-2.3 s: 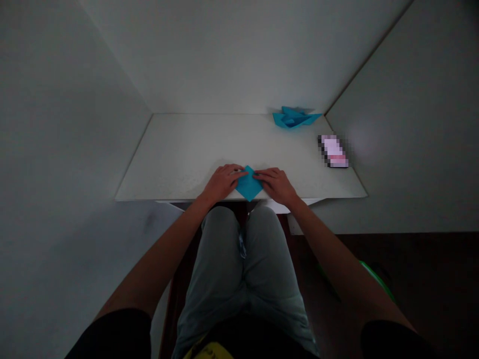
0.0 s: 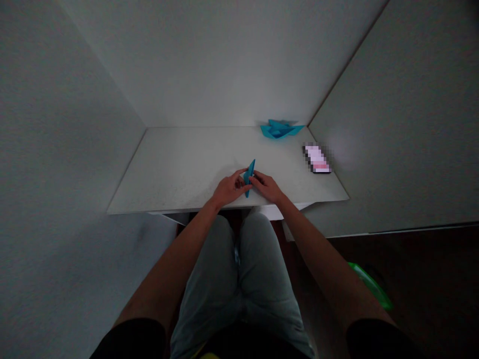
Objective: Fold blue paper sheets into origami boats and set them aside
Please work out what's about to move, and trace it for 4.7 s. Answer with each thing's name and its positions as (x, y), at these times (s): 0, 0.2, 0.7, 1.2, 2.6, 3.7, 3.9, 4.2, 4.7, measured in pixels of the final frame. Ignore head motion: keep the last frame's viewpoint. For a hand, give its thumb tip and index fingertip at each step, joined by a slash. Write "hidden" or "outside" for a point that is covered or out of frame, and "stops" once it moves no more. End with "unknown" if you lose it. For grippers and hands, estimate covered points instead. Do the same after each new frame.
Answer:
blue origami paper boat: (249, 177) (248, 177) (247, 176) (247, 182) (246, 172) (243, 171) (241, 170) (266, 147) (279, 142)
left hand: (249, 186)/(248, 170) (245, 184)/(246, 168) (241, 176)/(242, 173) (241, 173)/(241, 176) (244, 177)/(239, 171) (217, 160)/(223, 168) (216, 161)/(223, 163) (220, 162)/(226, 164) (227, 163)/(233, 168)
right hand: (249, 178)/(245, 173) (250, 178)/(247, 170) (254, 176)/(252, 173) (252, 175)/(253, 177) (256, 175)/(262, 172) (257, 175)/(258, 169) (259, 177)/(259, 177) (276, 157)/(276, 160) (291, 124)/(293, 123)

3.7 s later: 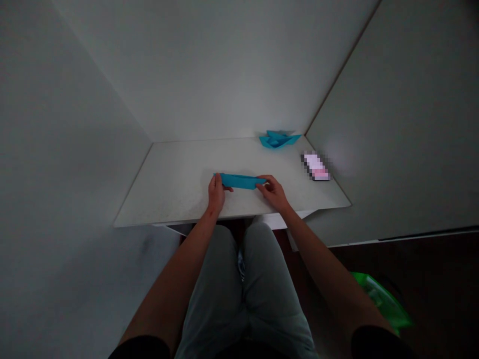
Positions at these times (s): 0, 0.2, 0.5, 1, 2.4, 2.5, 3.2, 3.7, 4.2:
blue origami paper boat: (242, 182) (241, 180) (264, 157) (277, 151) (253, 145) (241, 150) (236, 166) (239, 165) (236, 163)
left hand: (218, 171)/(224, 179) (216, 172)/(223, 174) (221, 174)/(227, 175) (227, 174)/(233, 178) (235, 161)/(230, 155) (234, 157)/(228, 149) (231, 153)/(234, 155) (234, 155)/(235, 152) (235, 157)/(233, 151)
right hand: (256, 185)/(257, 179) (258, 187)/(259, 186) (274, 166)/(275, 169) (288, 134)/(289, 133) (260, 142)/(260, 142) (247, 144)/(248, 145) (233, 159)/(234, 155) (238, 151)/(241, 154) (237, 149)/(238, 155)

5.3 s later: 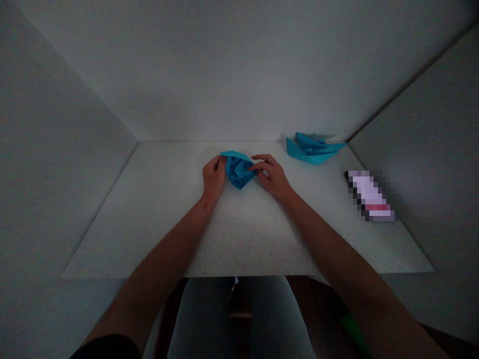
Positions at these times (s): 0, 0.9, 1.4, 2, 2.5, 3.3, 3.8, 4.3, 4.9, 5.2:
blue origami paper boat: (239, 170) (254, 179) (248, 174) (249, 163) (238, 179) (139, 209) (131, 215) stops
blue origami paper boat: (313, 153) (313, 153) (313, 153) (313, 153) (313, 153) (313, 153) (313, 153) (311, 148) (257, 161) (258, 165)
left hand: (226, 151)/(227, 167) (250, 171)/(243, 179) (236, 158)/(234, 166) (215, 148)/(213, 156) (200, 158)/(198, 161) (152, 213)/(135, 204) (283, 154)/(285, 141) (296, 154)/(298, 153) (260, 177)/(258, 172) (254, 169)/(251, 173)
right hand: (255, 171)/(248, 172) (249, 171)/(251, 164) (263, 157)/(265, 165) (288, 144)/(286, 152) (273, 151)/(277, 152) (267, 154)/(268, 160) (263, 157)/(262, 163) (255, 167)/(252, 161) (251, 178)/(253, 154) (265, 161)/(255, 155)

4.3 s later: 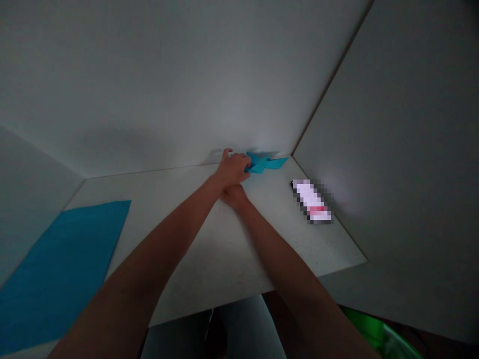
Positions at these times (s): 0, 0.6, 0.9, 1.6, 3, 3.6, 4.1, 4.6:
blue origami paper boat: (256, 166) (207, 185) (209, 189) (202, 196) (196, 187) (209, 186) (207, 200) (203, 203)
left hand: (245, 173)/(247, 172) (213, 200)/(210, 195) (203, 194)/(202, 197) (195, 185)/(195, 187) (179, 181)/(187, 185) (195, 189)/(197, 178) (202, 186)/(197, 181) (201, 186)/(200, 185)
right hand: (211, 189)/(209, 184) (202, 202)/(205, 178) (215, 184)/(208, 178) (209, 196)/(213, 194) (211, 192)/(201, 183) (217, 174)/(221, 178) (209, 189)/(204, 182) (203, 196)/(198, 181)

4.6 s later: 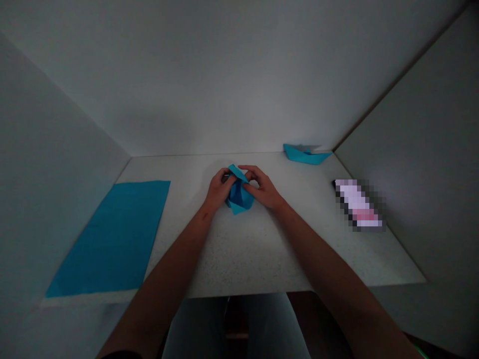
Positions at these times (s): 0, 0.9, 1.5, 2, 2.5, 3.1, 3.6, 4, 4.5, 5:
blue origami paper boat: (239, 191) (237, 192) (238, 194) (237, 196) (239, 194) (240, 195) (240, 190) (242, 182) (236, 175) (237, 176)
left hand: (237, 174)/(235, 173) (240, 176)/(234, 172) (238, 182)/(232, 172) (241, 185)/(235, 175) (238, 182)/(231, 174) (235, 178)/(233, 176) (234, 179)/(228, 169) (225, 171)/(221, 167) (206, 160)/(206, 167) (198, 157)/(198, 164)
right hand: (242, 184)/(237, 168) (245, 182)/(242, 167) (247, 180)/(244, 170) (244, 183)/(241, 171) (243, 180)/(242, 177) (246, 177)/(244, 177) (250, 173)/(248, 172) (260, 165)/(259, 164) (266, 159)/(266, 160) (274, 156)/(275, 156)

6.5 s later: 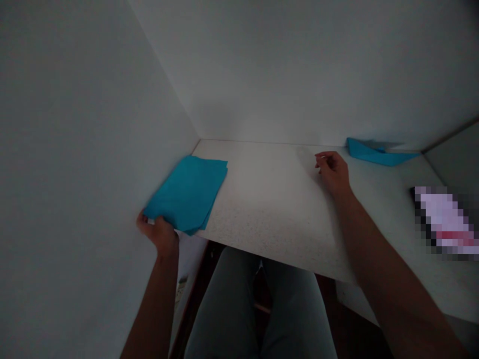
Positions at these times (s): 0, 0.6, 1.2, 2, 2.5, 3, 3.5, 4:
blue origami paper boat: (193, 197) (192, 193) (204, 186) stops
blue origami paper boat: (380, 155) (380, 155) (380, 155) (387, 154) (280, 170) (297, 177) (293, 176) (302, 181)

